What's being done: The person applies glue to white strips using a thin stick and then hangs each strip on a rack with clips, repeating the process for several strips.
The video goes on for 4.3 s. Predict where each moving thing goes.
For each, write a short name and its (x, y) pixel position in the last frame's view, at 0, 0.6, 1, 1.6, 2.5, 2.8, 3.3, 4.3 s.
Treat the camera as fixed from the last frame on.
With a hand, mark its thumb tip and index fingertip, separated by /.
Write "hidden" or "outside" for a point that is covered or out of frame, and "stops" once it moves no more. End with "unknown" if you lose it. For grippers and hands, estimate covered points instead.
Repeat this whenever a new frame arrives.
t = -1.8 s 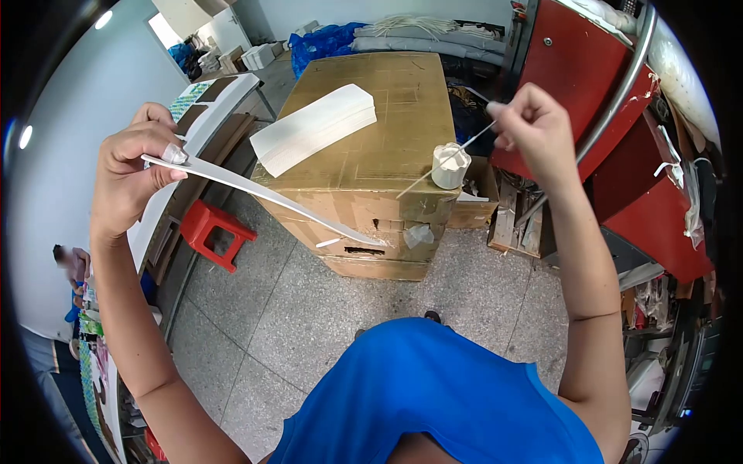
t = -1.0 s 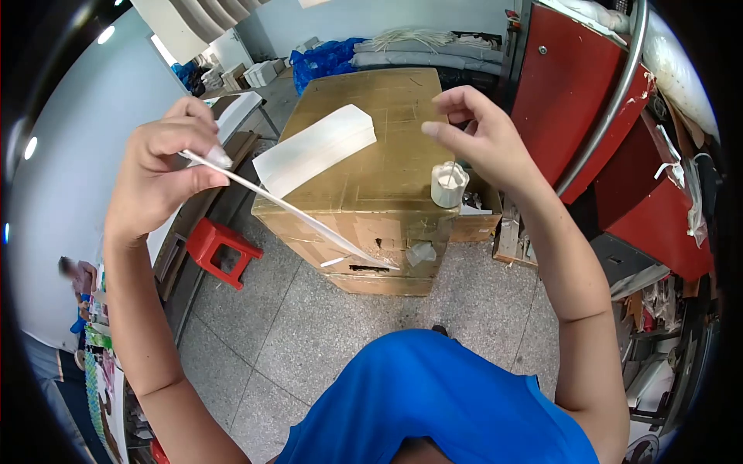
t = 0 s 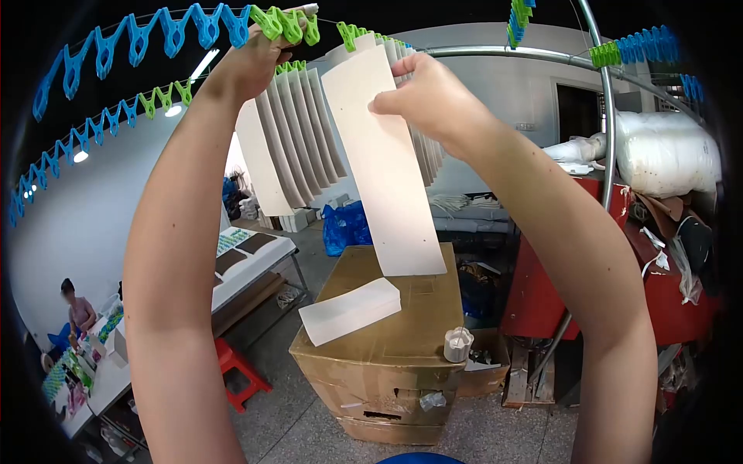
white strip: (385, 162) (367, 134) (375, 215) stops
white strip: (348, 306) (348, 306) (348, 306) (348, 306) (354, 342) (351, 373) (343, 366) (268, 382)
left hand: (291, 37)/(299, 28) (322, 21)/(330, 12) (329, 21)/(333, 11) (319, 291)/(316, 285) (311, 371)/(307, 370) (313, 411)/(313, 407) (309, 414)/(308, 410) (315, 413)/(308, 402)
right hand: (377, 108)/(390, 79) (356, 74)/(381, 50) (414, 59)/(444, 32) (494, 295)/(496, 293) (409, 356)/(413, 352) (362, 368)/(362, 366) (334, 401)/(336, 388) (464, 318)/(469, 317)

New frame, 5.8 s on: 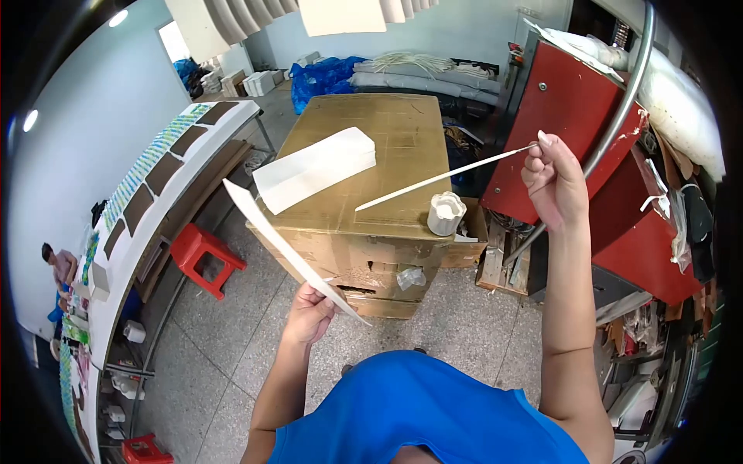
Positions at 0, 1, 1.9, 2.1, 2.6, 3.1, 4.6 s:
white strip: (288, 251) (314, 257) (318, 261) (318, 261) (307, 245) (283, 227) (320, 246)
thin glue stick: (446, 175) (388, 176) (390, 187) (391, 190) (357, 307) (364, 330) (418, 178)
left hand: (331, 298)/(327, 293) (341, 312)/(343, 302) (345, 313)/(346, 304) (347, 312)/(346, 302) (341, 297)/(342, 282) (326, 279)/(326, 267) (331, 307)/(331, 289)
right hand: (549, 135)/(543, 140) (497, 135)/(491, 139) unknown

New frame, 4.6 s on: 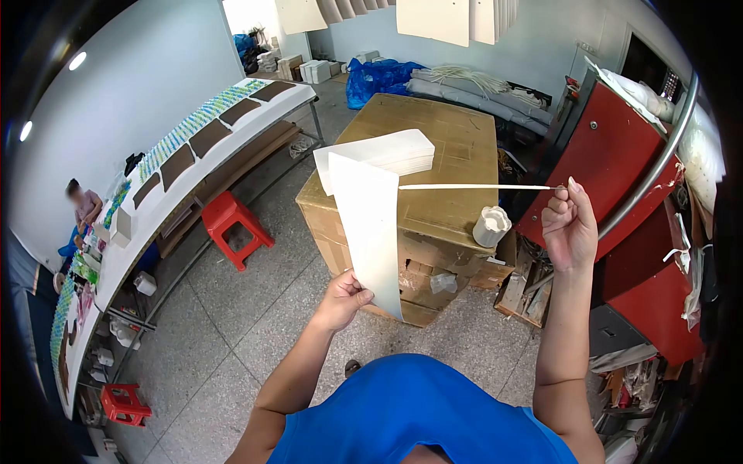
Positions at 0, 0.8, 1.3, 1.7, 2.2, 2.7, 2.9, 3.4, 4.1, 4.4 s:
white strip: (371, 232) (377, 233) (353, 237) (318, 241) (349, 259) (356, 256) (360, 259) (364, 254) (357, 224) (334, 221)
thin glue stick: (478, 187) (498, 164) (528, 172) (443, 186) (418, 195) (422, 201) (418, 204) (402, 246) (405, 289) (425, 275)
left hand: (371, 293)/(374, 276) (374, 293)/(376, 282) (271, 245)/(271, 236) (290, 217)/(295, 194) (322, 243)/(326, 228) (327, 246)/(335, 233) (327, 244)/(336, 234) (324, 236)/(334, 226) (302, 201)/(304, 188) (274, 202)/(263, 183)
right hand: (578, 187)/(572, 182) (584, 176)/(578, 181) (614, 186)/(608, 186) (554, 154)/(558, 167) (522, 148)/(528, 161) (517, 153)/(523, 167) (514, 153)/(521, 167) (470, 185)/(484, 197) (428, 253)/(443, 261) (456, 247)/(468, 255)

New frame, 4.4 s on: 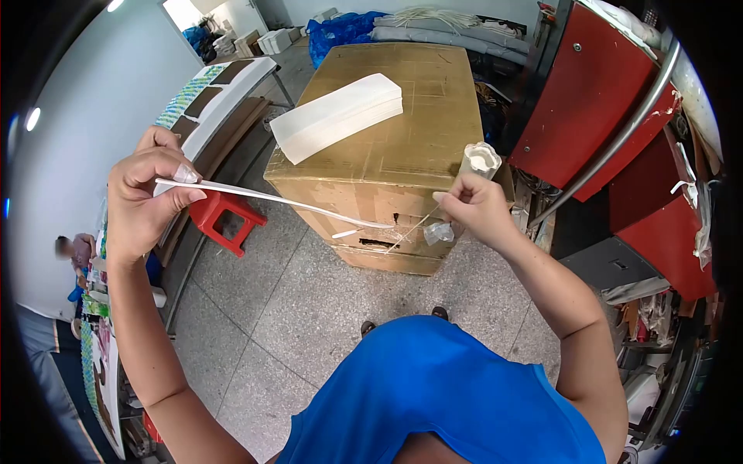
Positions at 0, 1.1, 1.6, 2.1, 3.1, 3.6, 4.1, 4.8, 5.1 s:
white strip: (279, 201) (322, 224) (331, 229) (311, 209) (271, 180) (325, 154) (369, 3) hidden hidden
thin glue stick: (409, 233) (420, 147) (413, 155) (399, 242) (496, 132) hidden hidden hidden hidden
left hand: (207, 200)/(191, 183) (269, 225)/(264, 196) (276, 231)/(273, 204) (246, 209)/(237, 185) (180, 157)/(164, 139) (262, 114)/(239, 94) unknown
right hand: (439, 196)/(455, 204) (537, 104)/(535, 117) (523, 108)/(523, 123) (436, 196)/(450, 201) (518, 101)/(534, 109) (337, 140)/(359, 53) unknown

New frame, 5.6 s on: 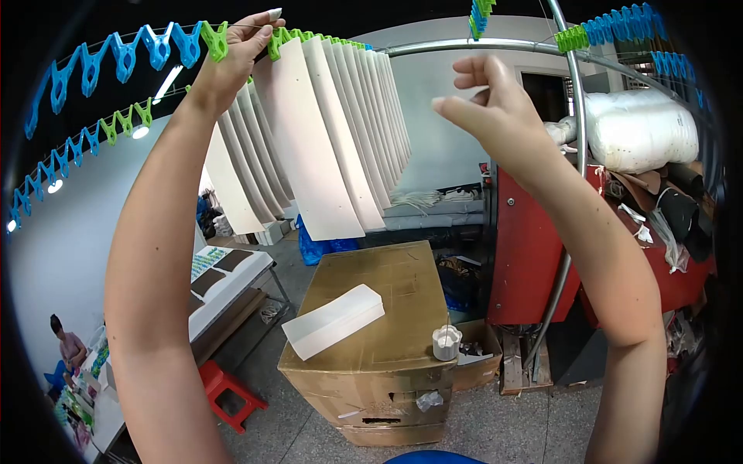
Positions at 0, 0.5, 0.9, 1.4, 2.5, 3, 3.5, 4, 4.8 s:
white strip: (332, 317) (332, 317) (332, 317) (332, 317) (332, 317) (332, 317) (343, 361) (324, 352) (367, 394)
thin glue stick: (447, 332) (447, 332) (447, 332) (447, 332) (447, 332) (447, 332) (447, 332) (473, 337) (490, 305)
large taped cardboard box: (371, 342) (371, 342) (383, 345) (408, 341) (404, 365) stops
stack of white strips: (334, 322) (334, 322) (333, 320) (357, 325) (363, 369) (372, 364) (393, 363) stops
small white glue cup: (446, 342) (446, 342) (438, 340) (468, 334) (482, 331) (495, 336) (505, 334) stops
left hand: (268, 26)/(277, 15) (231, 304)/(231, 301) (269, 355)/(282, 358) (295, 372)/(301, 374) (322, 443)/(335, 443) (322, 433)/(331, 431) (367, 386)/(342, 371) (355, 388)/(339, 368) (461, 410)/(449, 405)
right hand: (443, 106)/(465, 71) (485, 368)/(488, 358) (436, 388)/(459, 370) (474, 383)/(492, 353) (496, 372)/(499, 342) (511, 376)/(508, 353) (532, 299)/(528, 294) (508, 312)/(512, 308) (531, 268)/(535, 267)

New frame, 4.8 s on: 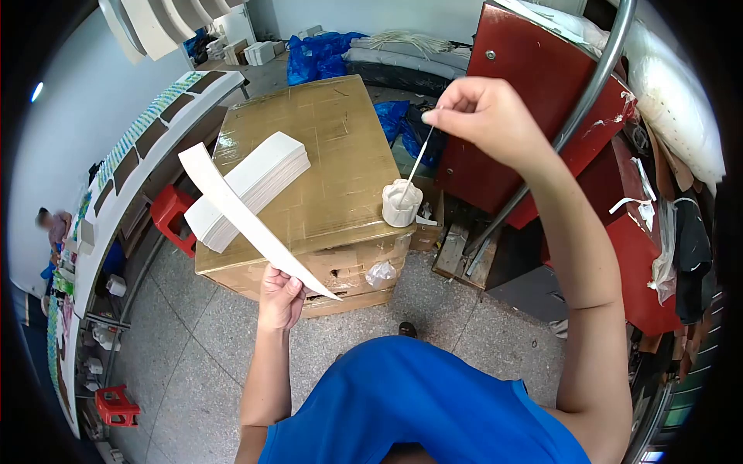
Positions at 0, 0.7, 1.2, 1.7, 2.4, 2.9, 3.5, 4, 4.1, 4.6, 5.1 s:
white strip: (247, 224) (305, 224) (313, 228) (317, 231) (310, 201) (305, 172) (286, 228) (303, 251) (307, 254) (316, 258) (317, 262)
thin glue stick: (418, 162) (401, 132) (384, 133) (368, 203) (349, 285) (369, 302) (406, 176) (362, 177) (363, 177) (368, 184) (370, 191)
left hand: (295, 278)/(289, 264) (331, 287)/(326, 273) (332, 294)/(330, 283) (334, 296)/(332, 284) (331, 271)/(326, 251) (328, 248)/(324, 226) (222, 217)/(212, 197) (261, 255)/(256, 238) (267, 260)/(256, 241) (278, 266)/(269, 250) (279, 270)/(272, 254)
right hand: (432, 120)/(445, 124) (533, 106)/(527, 109) (520, 104)/(517, 109) unknown

